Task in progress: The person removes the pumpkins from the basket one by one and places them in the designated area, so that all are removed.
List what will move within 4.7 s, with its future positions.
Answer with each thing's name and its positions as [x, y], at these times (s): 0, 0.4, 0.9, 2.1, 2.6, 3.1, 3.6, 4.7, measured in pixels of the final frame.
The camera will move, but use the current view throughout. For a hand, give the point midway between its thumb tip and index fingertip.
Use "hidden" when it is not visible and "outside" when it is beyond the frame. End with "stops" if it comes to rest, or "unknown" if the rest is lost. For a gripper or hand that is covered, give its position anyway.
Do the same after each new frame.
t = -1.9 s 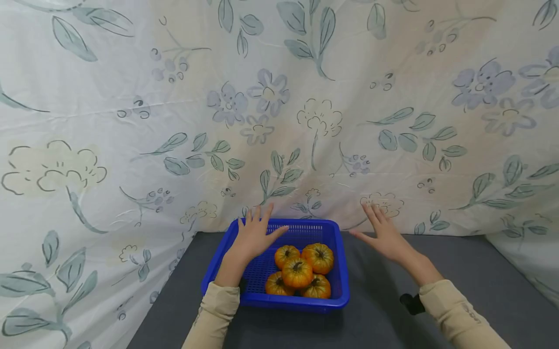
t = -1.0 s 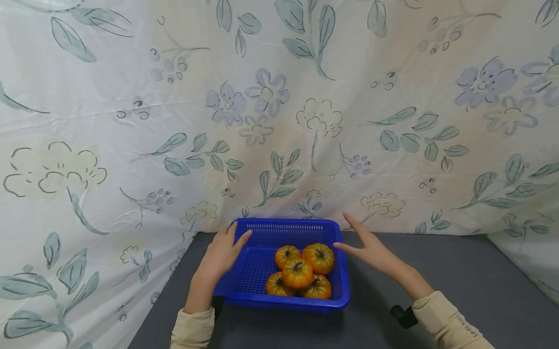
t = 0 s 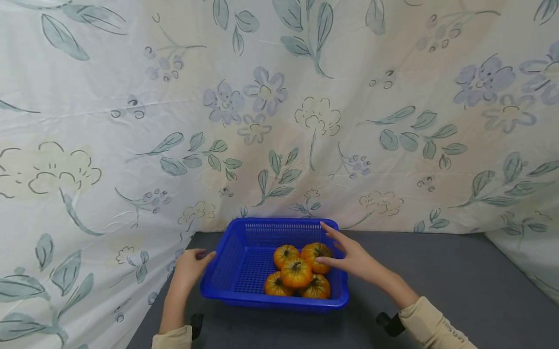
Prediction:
right hand: [321, 241] [315, 246] [309, 254] [299, 268] stops

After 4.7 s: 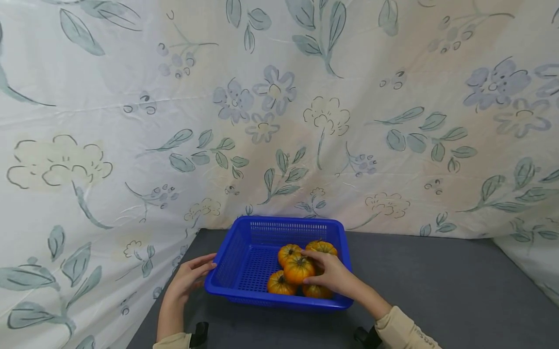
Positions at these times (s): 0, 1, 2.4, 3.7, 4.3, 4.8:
orange pumpkin: [299, 269] [312, 251] [354, 233] [373, 250] [375, 257] [374, 257]
right hand: [303, 267] [316, 250] [361, 233] [378, 253] [380, 259] [380, 259]

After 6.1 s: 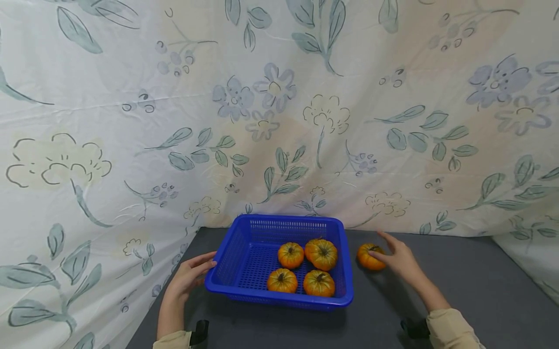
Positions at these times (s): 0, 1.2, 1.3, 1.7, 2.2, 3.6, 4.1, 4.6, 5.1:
right hand: [375, 241] [338, 212] [336, 211] [323, 209] [306, 211] [281, 263] [283, 271] [284, 273] [285, 275]

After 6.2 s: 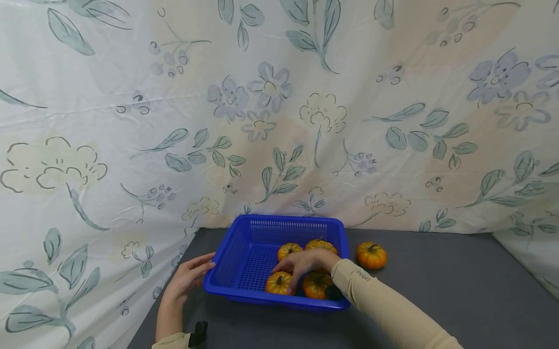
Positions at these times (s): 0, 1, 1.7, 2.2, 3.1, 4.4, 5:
orange pumpkin: [280, 284] [274, 273] [279, 258] [290, 248] [315, 238] [368, 232] [388, 235]
right hand: [280, 282] [273, 270] [280, 254] [291, 243] [318, 235] [373, 229] [392, 232]

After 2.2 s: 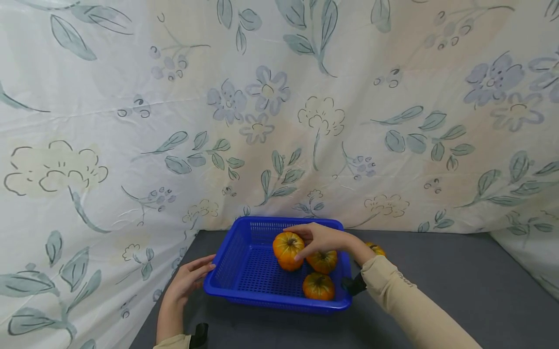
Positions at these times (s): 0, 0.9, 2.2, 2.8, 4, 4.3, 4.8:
orange pumpkin: [289, 249] [314, 239] [366, 233] [386, 236] [401, 258] stops
right hand: [290, 245] [316, 236] [371, 230] [391, 233] [408, 255] [408, 258] unknown

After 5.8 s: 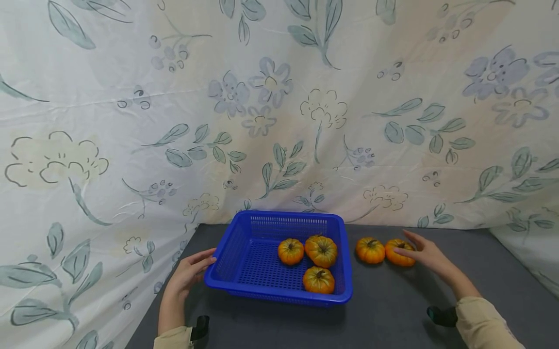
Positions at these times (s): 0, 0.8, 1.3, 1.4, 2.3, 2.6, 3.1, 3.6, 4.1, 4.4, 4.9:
right hand: [403, 241] [376, 223] [358, 214] [352, 212] [321, 209] [315, 213] [312, 235] [316, 244] [317, 251] stops

